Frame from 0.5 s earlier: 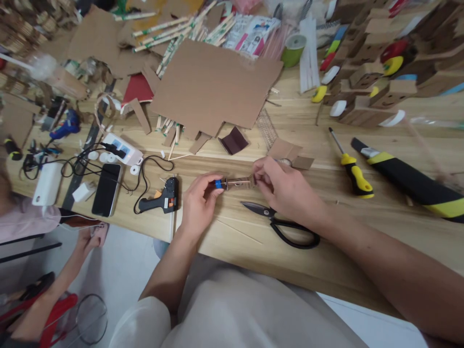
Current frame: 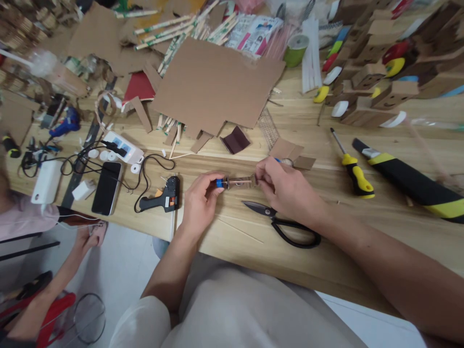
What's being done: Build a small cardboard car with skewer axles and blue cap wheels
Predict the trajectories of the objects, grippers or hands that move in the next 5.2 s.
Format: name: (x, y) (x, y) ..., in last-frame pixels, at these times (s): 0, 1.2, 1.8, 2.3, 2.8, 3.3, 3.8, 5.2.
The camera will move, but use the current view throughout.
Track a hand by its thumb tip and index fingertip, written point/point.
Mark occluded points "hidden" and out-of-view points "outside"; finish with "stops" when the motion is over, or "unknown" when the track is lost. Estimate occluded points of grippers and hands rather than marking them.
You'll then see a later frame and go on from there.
left hand: (223, 184)/(225, 178) (224, 185)/(226, 178) (223, 184)/(227, 179) (222, 184)/(227, 180) (221, 185)/(228, 180) (219, 182)/(221, 176) (225, 184)/(221, 174) (234, 192)/(234, 179)
right hand: (260, 179)/(260, 181) (237, 177)/(237, 183) (238, 176)/(234, 184) (239, 176)/(234, 185) (238, 176)/(234, 187) (242, 173)/(236, 185) (241, 176)/(237, 186) (245, 181)/(241, 191)

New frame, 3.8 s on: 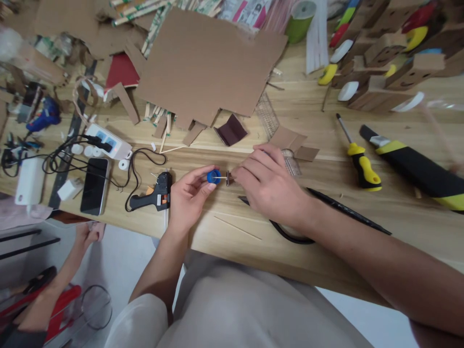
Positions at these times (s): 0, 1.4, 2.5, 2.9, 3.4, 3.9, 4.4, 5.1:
cardboard chassis with skewer axle and blue wheel: (228, 178) (233, 181) (234, 185) (233, 183) (234, 183) (234, 183) (236, 185) (230, 178)
left hand: (220, 181)/(215, 168) (230, 188)/(229, 174) (232, 191)/(233, 178) (230, 189)/(233, 179) (229, 188)/(231, 176) (231, 192)/(230, 181) (234, 192)/(228, 180) (224, 184)/(230, 174)
right hand: (237, 170)/(233, 180) (241, 176)/(237, 187) (243, 178)/(234, 190) (241, 177)/(236, 188) (243, 175)/(237, 188) (243, 176)/(238, 187) (245, 176)/(238, 189) (239, 170)/(236, 183)

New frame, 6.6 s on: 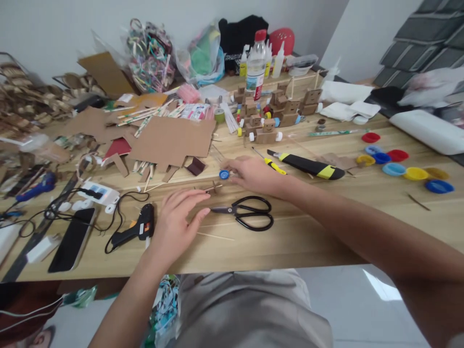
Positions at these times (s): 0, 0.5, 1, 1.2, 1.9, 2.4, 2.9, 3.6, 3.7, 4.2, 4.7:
blue bottle cap: (224, 174) (224, 204) (183, 217) (174, 221) (179, 222) (183, 227) (180, 237) (175, 238) (177, 238) (176, 239) (174, 245)
black scissors: (243, 212) (243, 212) (250, 215) (253, 217) (217, 273) (221, 276) (221, 265) (212, 254) (213, 255) (212, 263) (215, 280)
left hand: (204, 204)/(210, 198) (214, 204)/(222, 194) (173, 185)/(194, 215) (167, 186)/(186, 220) (172, 195)/(195, 227) (177, 201)/(199, 234) (169, 231)/(190, 245) (165, 231)/(183, 246) (166, 231)/(184, 245) (166, 231)/(187, 242) (165, 239)/(186, 248)
right hand: (231, 178)/(224, 172) (220, 210)/(216, 199) unknown

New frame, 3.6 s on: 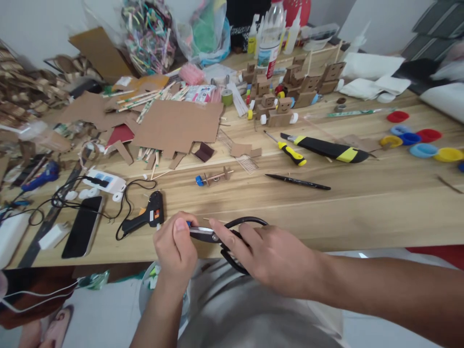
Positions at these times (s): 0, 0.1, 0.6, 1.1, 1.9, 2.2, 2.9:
blue bottle cap: (189, 224) (191, 224) (192, 225) (191, 231) (197, 231) (198, 235) (198, 227)
black scissors: (227, 241) (228, 241) (226, 250) (232, 267) (233, 269) (241, 276) (241, 253)
left hand: (178, 217)/(197, 232) (179, 217)/(198, 232) (181, 217)/(201, 229) (180, 225)/(201, 234) (185, 225)/(205, 235) (187, 230)/(208, 238) (191, 234)/(217, 226)
right hand: (236, 247)/(207, 228) (237, 247)/(209, 231) (226, 254)/(206, 242) (218, 265)/(198, 278) (227, 268)/(207, 258) (229, 272)/(207, 266) (244, 248)/(223, 223)

